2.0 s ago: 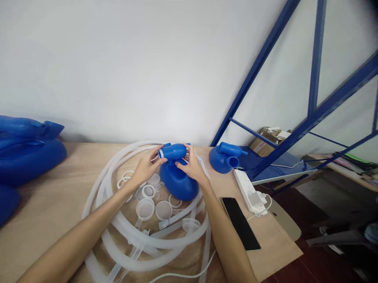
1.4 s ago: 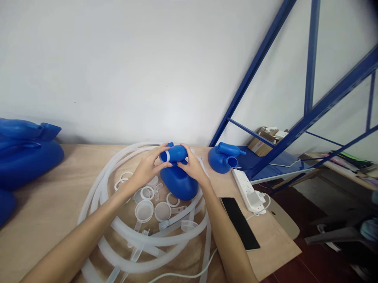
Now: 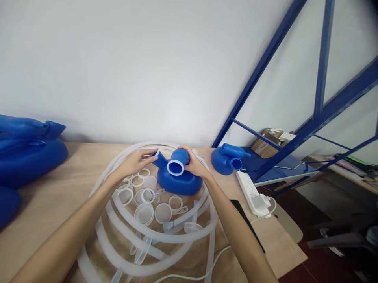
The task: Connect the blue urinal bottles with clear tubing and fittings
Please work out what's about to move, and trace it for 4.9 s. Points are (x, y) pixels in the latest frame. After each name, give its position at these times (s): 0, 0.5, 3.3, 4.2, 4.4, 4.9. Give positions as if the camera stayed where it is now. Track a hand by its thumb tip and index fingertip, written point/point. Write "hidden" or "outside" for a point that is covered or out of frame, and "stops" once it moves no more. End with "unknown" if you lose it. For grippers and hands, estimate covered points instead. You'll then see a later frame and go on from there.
small blue urinal funnel with handle: (178, 160) (179, 162) (188, 160) (174, 167) (173, 169) (178, 164)
white plastic ring: (175, 167) (177, 170) (179, 148) hidden hidden hidden
clear cap with strap: (150, 183) (150, 183) (140, 173) (142, 167) (132, 170) (142, 164)
left hand: (159, 157)/(161, 150) (161, 162)/(161, 156) (141, 174)/(147, 166) (165, 168)/(166, 149) (166, 177)/(165, 148) (165, 168)/(169, 155)
right hand: (176, 168)/(177, 148) (176, 169)/(174, 149) (190, 164)/(184, 151) unknown

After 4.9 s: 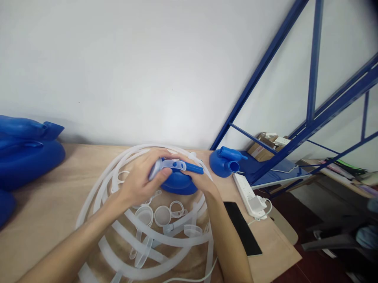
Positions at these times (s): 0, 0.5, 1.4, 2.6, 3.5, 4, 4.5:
small blue urinal funnel with handle: (181, 167) (169, 164) (162, 171) (163, 174) (111, 185) (71, 193) (75, 188)
clear cap with strap: (158, 167) (158, 164) (152, 171) hidden hidden (47, 178) hidden
white plastic ring: hidden (144, 197) (144, 197) (144, 197) (144, 197) (144, 197) (151, 185)
left hand: (169, 171)/(172, 158) (159, 163)/(166, 157) (163, 166)/(158, 172) (164, 173)/(168, 178) unknown
right hand: (175, 167)/(167, 159) (175, 163)/(164, 157) (166, 168)/(170, 169) (170, 179)/(174, 173) (159, 215)/(159, 199) (151, 206)/(147, 202) (151, 193)/(153, 191)

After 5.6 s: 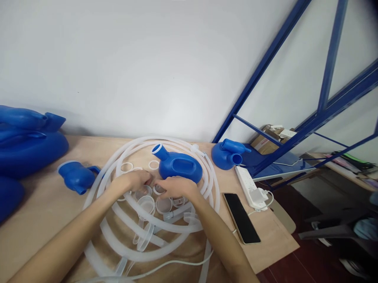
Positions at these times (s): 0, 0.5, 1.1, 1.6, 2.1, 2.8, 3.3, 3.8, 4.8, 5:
clear corrugated tube with cap fitting: (92, 194) (92, 194) (92, 194) (92, 194) (82, 214) (82, 241) (102, 179) (104, 179) (103, 186) (101, 188)
clear cap with strap: (144, 189) (135, 176) (143, 173) stops
clear cap with strap: (164, 204) (164, 204) (156, 197) (155, 194) stops
left hand: (143, 193)/(146, 187) (139, 168)/(141, 172) (142, 171)/(145, 167) (135, 176)/(136, 162) (141, 168)/(143, 157) (154, 145)/(156, 133) (148, 134)/(148, 127) (168, 151)/(163, 137) (165, 147)/(163, 139) (167, 149)/(164, 139)
right hand: (158, 201)/(155, 188) (161, 193)/(159, 181) (160, 189)/(156, 189) (200, 152)/(199, 146) (204, 149)/(203, 147) (169, 161)/(163, 166) (177, 160)/(178, 156) stops

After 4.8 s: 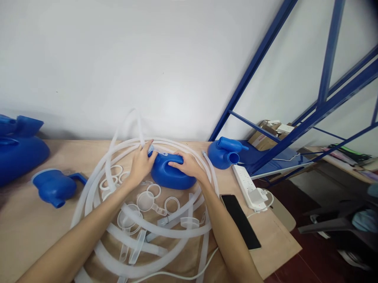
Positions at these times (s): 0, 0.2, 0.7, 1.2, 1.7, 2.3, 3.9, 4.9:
large blue urinal bottle: (172, 171) (172, 173) (173, 172) (174, 171) (174, 172) (172, 171) (227, 131) hidden
clear corrugated tube with cap fitting: (84, 197) (80, 199) (83, 198) (84, 198) (85, 197) (73, 262) (133, 103) (75, 115)
left hand: (155, 149)/(153, 140) (157, 152)/(154, 141) (158, 153)/(161, 146) (161, 154)/(161, 154) (161, 155)/(160, 157) (145, 147)/(143, 138) (96, 161)/(91, 142) (80, 135)/(75, 115)
right hand: (168, 162)/(170, 158) (168, 163)/(170, 157) (169, 160)/(169, 157) (168, 160)/(170, 156) (169, 161)/(169, 157) (169, 160)/(169, 156) (257, 127)/(237, 135) unknown

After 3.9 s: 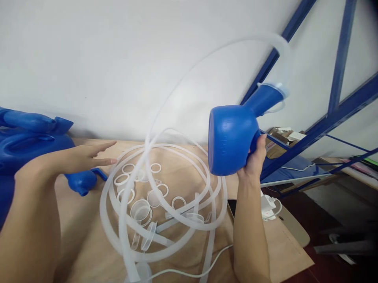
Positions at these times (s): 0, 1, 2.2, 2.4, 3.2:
large blue urinal bottle: (235, 135) hidden (178, 171) (180, 177) (180, 177)
clear corrugated tube with cap fitting: (159, 110) (102, 117) (84, 162) (85, 162) (69, 163)
left hand: (118, 157)/(112, 140) (106, 134)/(103, 117) (106, 137)/(94, 123) (109, 137)/(94, 122) (84, 128)/(89, 118)

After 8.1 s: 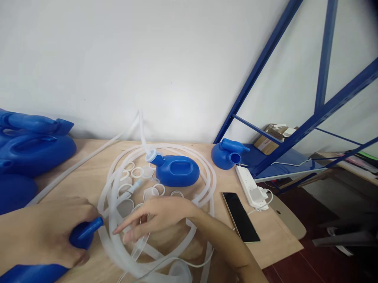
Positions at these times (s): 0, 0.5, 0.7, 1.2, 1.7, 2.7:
small blue urinal funnel with handle: hidden hidden hidden (103, 229) (126, 146) (125, 153)
clear corrugated tube with cap fitting: (44, 191) (59, 179) (59, 179) (67, 175) (76, 190) (82, 207)
right hand: (122, 248)/(109, 241) (118, 264)/(125, 243) (123, 257)/(127, 241) (163, 154)/(157, 150) (151, 169)/(145, 167) (171, 165)/(161, 160)

